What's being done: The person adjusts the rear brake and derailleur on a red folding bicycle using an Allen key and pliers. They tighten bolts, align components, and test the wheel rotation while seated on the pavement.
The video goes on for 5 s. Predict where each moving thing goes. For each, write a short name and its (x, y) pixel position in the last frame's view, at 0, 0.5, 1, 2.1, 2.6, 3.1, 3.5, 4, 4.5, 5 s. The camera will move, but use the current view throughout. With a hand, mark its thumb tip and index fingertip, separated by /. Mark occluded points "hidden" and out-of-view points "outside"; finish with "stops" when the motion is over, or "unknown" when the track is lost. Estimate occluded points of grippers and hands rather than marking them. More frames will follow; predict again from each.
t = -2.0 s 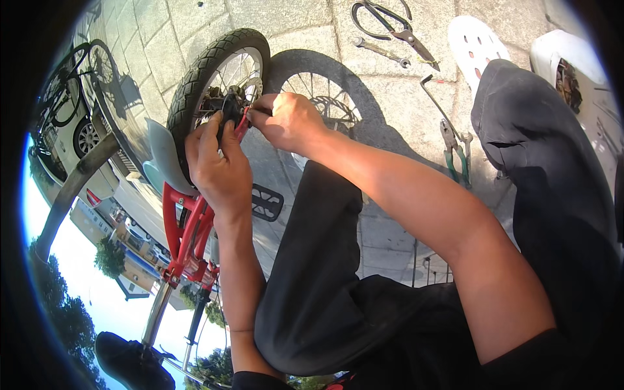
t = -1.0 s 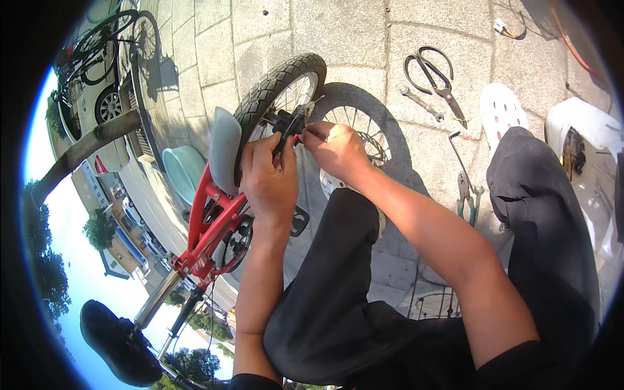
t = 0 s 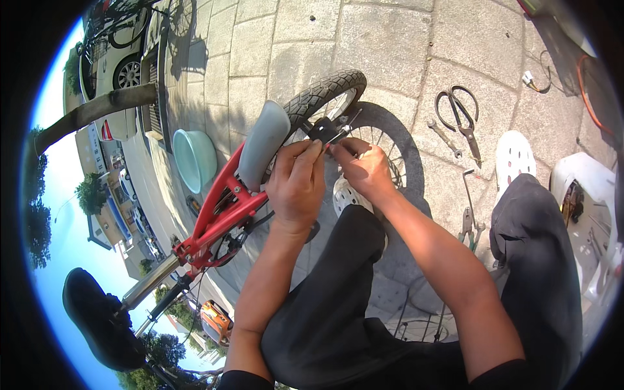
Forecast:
silver Allen key: (334, 139) (340, 147) (341, 143) (333, 133) (341, 153) (349, 170) (355, 184) (385, 167) hidden hidden
left hand: (320, 151)/(319, 143) (324, 156)/(324, 150) (326, 158)/(326, 151) (320, 147)/(319, 135) (302, 157)/(307, 151) (289, 190)/(292, 177) (346, 185)/(347, 172) (344, 131)/(353, 126) (347, 130)/(360, 128) (351, 127)/(360, 126)
right hand: (334, 148)/(337, 147) (338, 149)/(340, 153) (340, 150)/(340, 155) (336, 136)/(336, 145) (337, 136)/(342, 134) (336, 136)/(339, 136) (342, 133)/(343, 135) (350, 116)/(344, 118) (352, 112)/(351, 114) (353, 120)/(353, 118)

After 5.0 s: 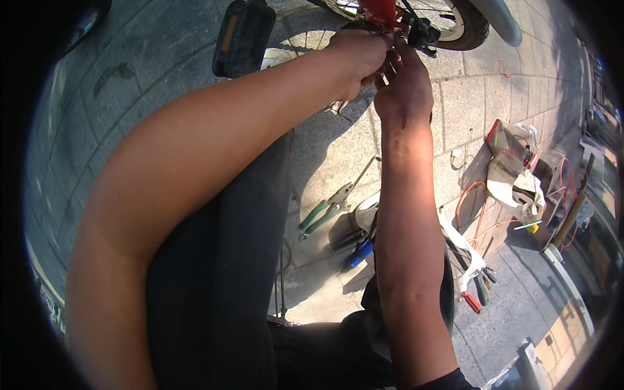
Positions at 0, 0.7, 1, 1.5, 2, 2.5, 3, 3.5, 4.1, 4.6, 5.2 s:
right hand: (402, 43)/(393, 40) (416, 55)/(409, 53) (426, 49)/(431, 35) (411, 48)/(428, 27) (408, 44)/(434, 25) (405, 43)/(434, 27) (401, 41)/(436, 26) (403, 42)/(431, 25) (406, 44)/(435, 27) (405, 43)/(434, 26) (402, 43)/(430, 23)

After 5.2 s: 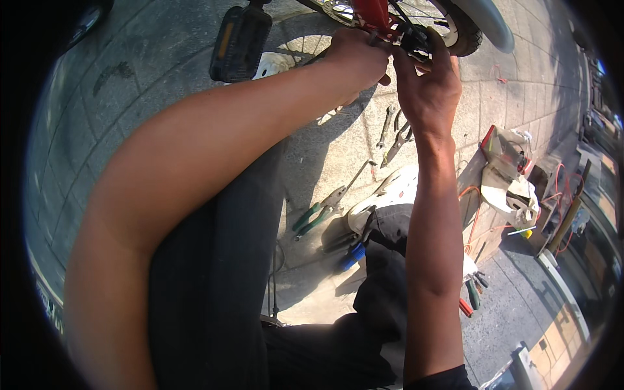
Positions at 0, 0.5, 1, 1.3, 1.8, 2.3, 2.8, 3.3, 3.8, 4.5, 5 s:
left hand: (392, 48)/(391, 51) (385, 46)/(390, 50) (387, 44)/(388, 59) (387, 42)/(381, 58) (384, 43)/(380, 56) (385, 46)/(378, 55) (386, 50)/(382, 58) (388, 52)/(379, 56) (398, 51)/(389, 53) (390, 53)/(385, 57) (392, 52)/(385, 60)
right hand: (396, 50)/(424, 30) (395, 51)/(423, 31) (394, 53)/(423, 34) (393, 54)/(424, 35) (394, 54)/(425, 33) (392, 56)/(419, 34) (397, 57)/(420, 32) (398, 58)/(420, 31) (404, 167)/(421, 134) (418, 297)/(428, 282) (414, 303)/(426, 288)

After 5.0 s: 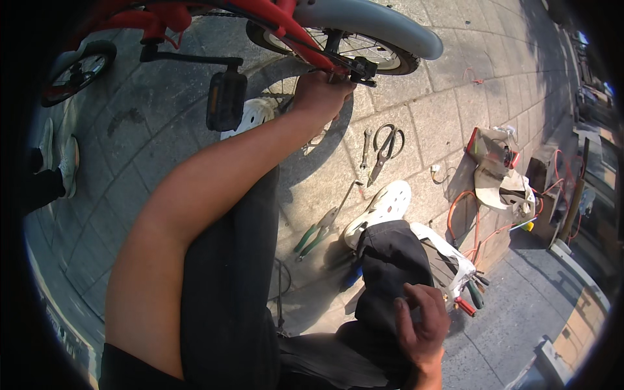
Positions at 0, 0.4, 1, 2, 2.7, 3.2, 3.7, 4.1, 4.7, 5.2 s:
left hand: (353, 82)/(350, 90) (350, 82)/(346, 88) (356, 81)/(350, 89) (355, 85)/(350, 83) (353, 79)/(351, 87) (355, 80)/(354, 83) (355, 77)/(353, 82) (348, 81)/(345, 87) (334, 83)/(329, 91) (329, 87)/(327, 92)
right hand: (400, 302)/(408, 285) (396, 301)/(406, 284) (401, 307)/(409, 290) (395, 303)/(403, 285) (353, 89)/(371, 61) (372, 84)/(377, 69) (372, 86)/(377, 60) (366, 90)/(376, 60) (342, 178)/(350, 159) (332, 177)/(338, 189)

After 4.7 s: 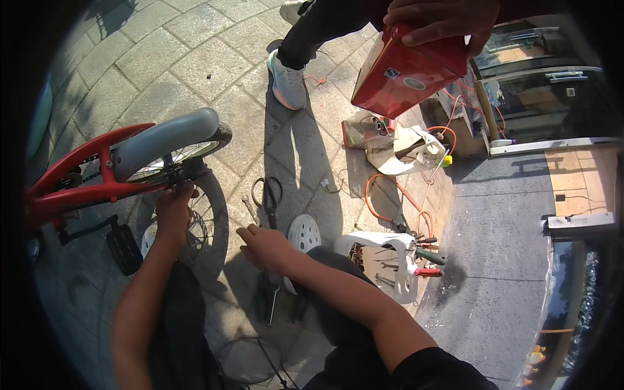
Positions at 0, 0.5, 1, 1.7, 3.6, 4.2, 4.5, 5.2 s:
silver Allen key: hidden hidden (177, 254) (175, 293) (176, 294) (170, 264) (184, 247) (192, 234)
small metal bolt with washer: hidden hidden hidden hidden hidden hidden (206, 254) (211, 237)
left hand: (188, 182)/(190, 189) (185, 189)/(188, 193) (176, 226)/(182, 229) (179, 256)/(185, 259) (198, 303)/(202, 306) (184, 264)/(188, 265) (199, 248)/(205, 251) (205, 234)/(210, 241)
right hand: (243, 248)/(240, 230) (236, 253)/(249, 257) (199, 194)/(201, 186) (179, 174)/(181, 174) (177, 222)/(176, 220) (193, 239)/(198, 238) (205, 250)/(214, 256) (219, 232)/(220, 236)

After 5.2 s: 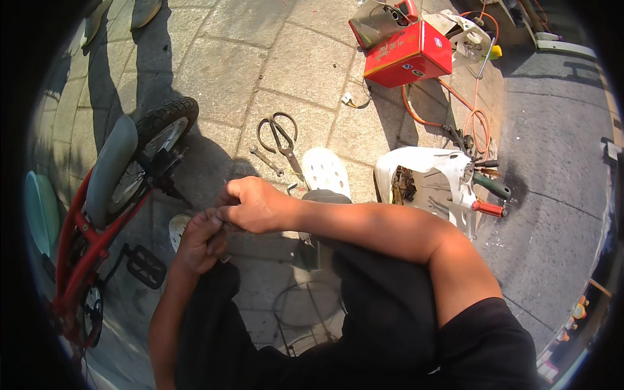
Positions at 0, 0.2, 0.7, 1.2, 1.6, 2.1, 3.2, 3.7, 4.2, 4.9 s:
silver Allen key: (202, 219) (202, 215) (213, 223) (206, 212) (182, 210) (184, 200) stops
small metal bolt with washer: (219, 217) (218, 212) (232, 210) (226, 208) (202, 176) (183, 163) hidden hidden hidden hidden
left hand: (214, 215)/(222, 219) (219, 214)/(225, 216) (226, 212)/(233, 214) (220, 207)/(224, 211) (178, 189)/(196, 194) (174, 173)/(185, 168) (171, 165)/(183, 171) (173, 165)/(183, 168) (173, 164)/(184, 165) (173, 165)/(184, 171)
right hand: (221, 213)/(226, 215) (222, 209)/(224, 209) (232, 210)/(230, 203) (227, 206)/(231, 209) (196, 173)/(204, 174) (180, 154)/(183, 159) (183, 150)/(181, 153) stops

